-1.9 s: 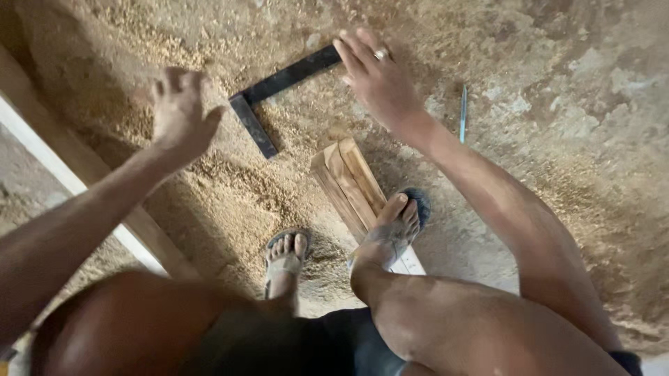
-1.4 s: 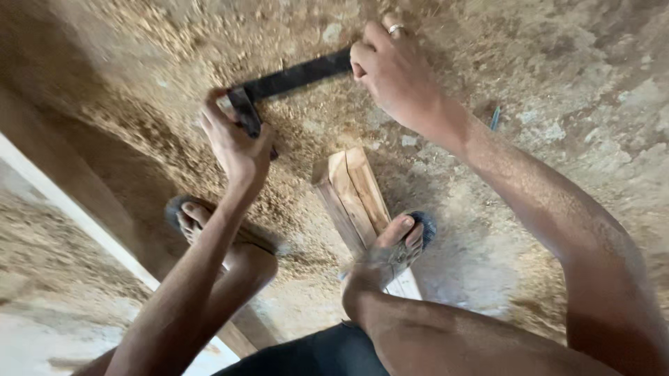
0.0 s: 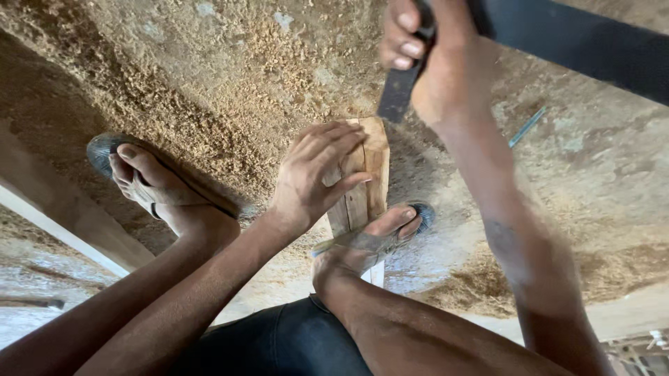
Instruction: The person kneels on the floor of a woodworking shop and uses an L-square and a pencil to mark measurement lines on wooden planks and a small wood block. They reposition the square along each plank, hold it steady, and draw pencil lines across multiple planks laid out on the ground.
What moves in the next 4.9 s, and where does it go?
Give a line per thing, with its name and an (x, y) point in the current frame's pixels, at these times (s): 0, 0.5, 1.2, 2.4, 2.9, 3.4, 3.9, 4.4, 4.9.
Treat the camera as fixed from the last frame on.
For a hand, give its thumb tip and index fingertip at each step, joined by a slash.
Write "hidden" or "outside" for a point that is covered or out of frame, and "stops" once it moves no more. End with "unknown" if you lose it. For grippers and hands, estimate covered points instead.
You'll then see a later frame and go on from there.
black metal L-square: (523, 25) (517, 47) (490, 43) (453, 34) (535, 15) (517, 18) (469, 35) (403, 49) (333, 121)
left hand: (367, 181)/(359, 132) (363, 181)/(367, 130) (356, 181)/(338, 108) (355, 167)/(337, 106) (349, 154)/(338, 138) (365, 166)/(363, 129) (365, 169)/(331, 106) (310, 108)/(315, 87) (278, 168)/(286, 153)
right hand: outside/(418, 34) outside/(417, 46) (394, 3)/(390, 64) outside/(356, 34) outside/(439, 12) outside/(417, 11) outside/(371, 33) (329, 69)/(300, 78) (377, 124)/(363, 106)

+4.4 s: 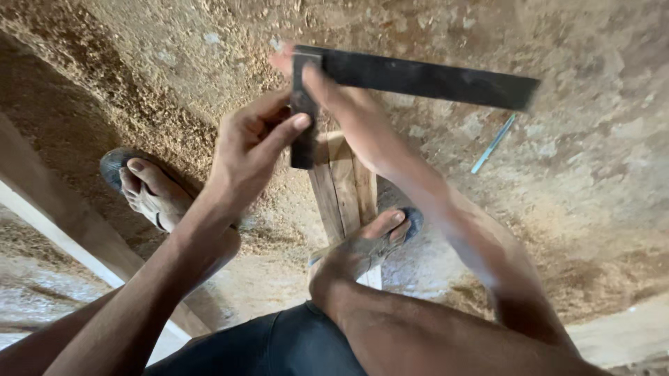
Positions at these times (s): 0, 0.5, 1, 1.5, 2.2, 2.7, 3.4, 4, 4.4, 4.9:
black metal L-square: (376, 72) (321, 138) (338, 142) (335, 142) (339, 142) (338, 142) (339, 142) (347, 139) (339, 142) (351, 139)
left hand: (298, 124)/(303, 107) (273, 181)/(280, 168) (302, 189)/(288, 132) (311, 186)/(290, 129) (310, 188)/(289, 129) (311, 186)/(288, 129) (309, 186)/(311, 133) stops
right hand: (311, 87)/(289, 98) (360, 139)/(347, 123) (388, 136)/(371, 129) (381, 144)/(368, 128) (366, 190)/(350, 132) (371, 188)/(354, 130) (373, 190)/(356, 132) (339, 110)/(288, 54) (294, 83)/(237, 62) (288, 81)/(256, 64)

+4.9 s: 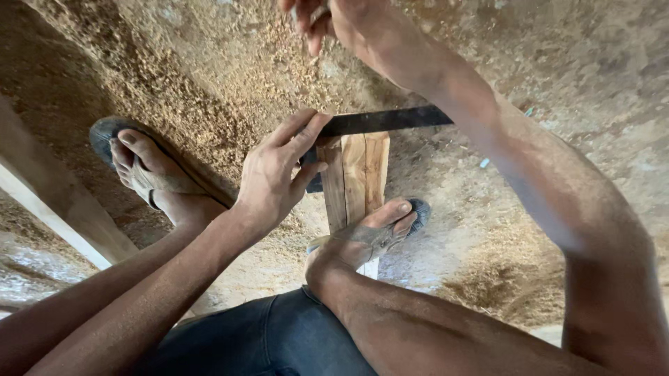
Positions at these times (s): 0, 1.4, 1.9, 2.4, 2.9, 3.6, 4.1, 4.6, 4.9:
black metal L-square: (366, 122) (346, 124) (424, 21) (308, 246) (325, 213) (403, 187) (392, 154) (414, 120) (372, 26)
left hand: (316, 167)/(324, 112) (319, 163)/(324, 113) (367, 39)/(330, 56) (295, 214)/(290, 183) (325, 193)/(347, 161) (411, 169)/(373, 153) (390, 113)/(341, 123) (385, 77)/(343, 113) (355, 49)/(320, 94)
right hand: (314, 47)/(274, 31) (358, 129)/(374, 119) (552, 213)/(592, 135) (365, 292)/(360, 260) (354, 346)/(362, 312) (415, 226)/(443, 222) (431, 205)/(469, 195) (418, 373)/(461, 353) (320, 315)/(331, 287)

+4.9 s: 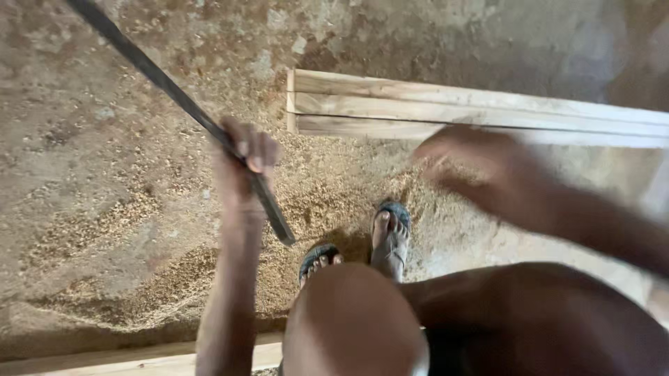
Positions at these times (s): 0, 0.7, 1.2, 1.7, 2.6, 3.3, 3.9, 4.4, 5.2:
black metal L-square: (193, 110) (263, 172) (282, 138) (279, 108) (276, 112) (227, 97) stops
bundle of three wooden planks: (460, 110) (460, 110) (460, 110) (460, 110) (414, 108) (405, 100) (415, 102) (425, 107) (437, 103)
left hand: (211, 121)/(241, 148) (280, 171)/(299, 202) (294, 225)/(284, 184) (277, 186)/(263, 146) (279, 185)/(270, 136) (315, 152)/(282, 104) (317, 151)/(290, 86) (304, 159)/(311, 82) (303, 153)/(307, 68)
right hand: (425, 183)/(414, 164) (289, 241)/(295, 255) (294, 207)/(281, 218) (397, 206)/(384, 171) (327, 169)/(331, 97) (344, 157)/(350, 87) (347, 153)/(350, 85) (342, 162)/(346, 90) (227, 167)/(223, 160)

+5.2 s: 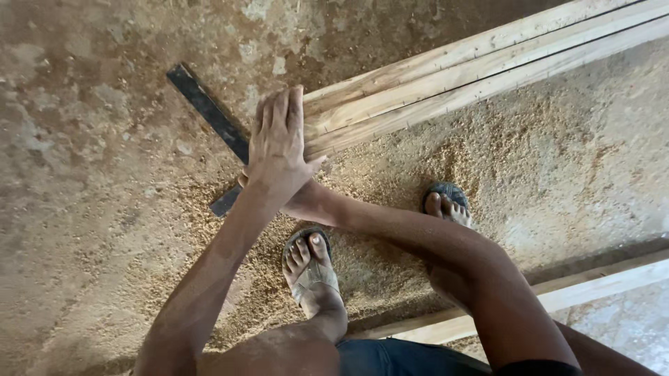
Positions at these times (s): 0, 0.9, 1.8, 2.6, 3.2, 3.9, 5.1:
black metal L-square: (232, 139) (311, 122) (311, 111) (315, 111) (315, 108) (321, 107) (321, 109)
left hand: (324, 162)/(294, 82) (316, 210)/(303, 150) (325, 205)/(314, 140) (298, 186)/(311, 140) (304, 190)/(309, 148) (329, 202)/(313, 142) (323, 198)/(304, 150)
right hand: (266, 194)/(261, 188) (325, 187)/(309, 174) (327, 194)/(318, 184) (341, 187)/(330, 137) (338, 191)/(322, 133) (335, 192)/(316, 111) (332, 196)/(313, 115)

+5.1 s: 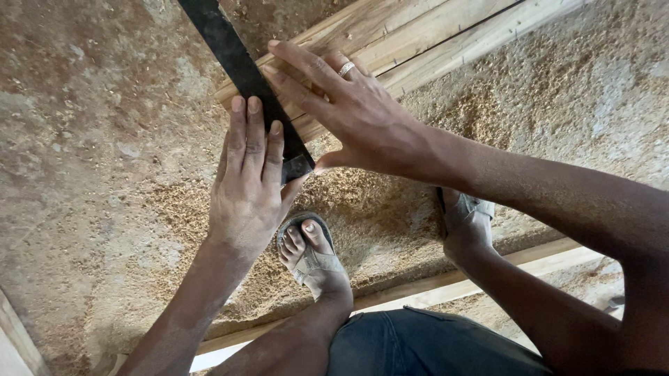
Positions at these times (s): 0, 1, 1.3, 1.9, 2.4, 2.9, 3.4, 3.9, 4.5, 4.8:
black metal L-square: (261, 94) (263, 91) (264, 89) (269, 85) (273, 82) (272, 82) (268, 80) (269, 78) (270, 77) (274, 81)
light blue pencil: hidden hidden hidden hidden (325, 46) (317, 79) (311, 76) (355, 96) (333, 108) (330, 109)
left hand: (309, 179)/(274, 124) (312, 183)/(278, 121) (315, 180)/(278, 118) (319, 178)/(284, 113) (321, 171)/(289, 111) (319, 165)/(284, 108) (316, 168)/(283, 110) (319, 165)/(282, 107) (314, 160)/(284, 108) (312, 163)/(286, 109)

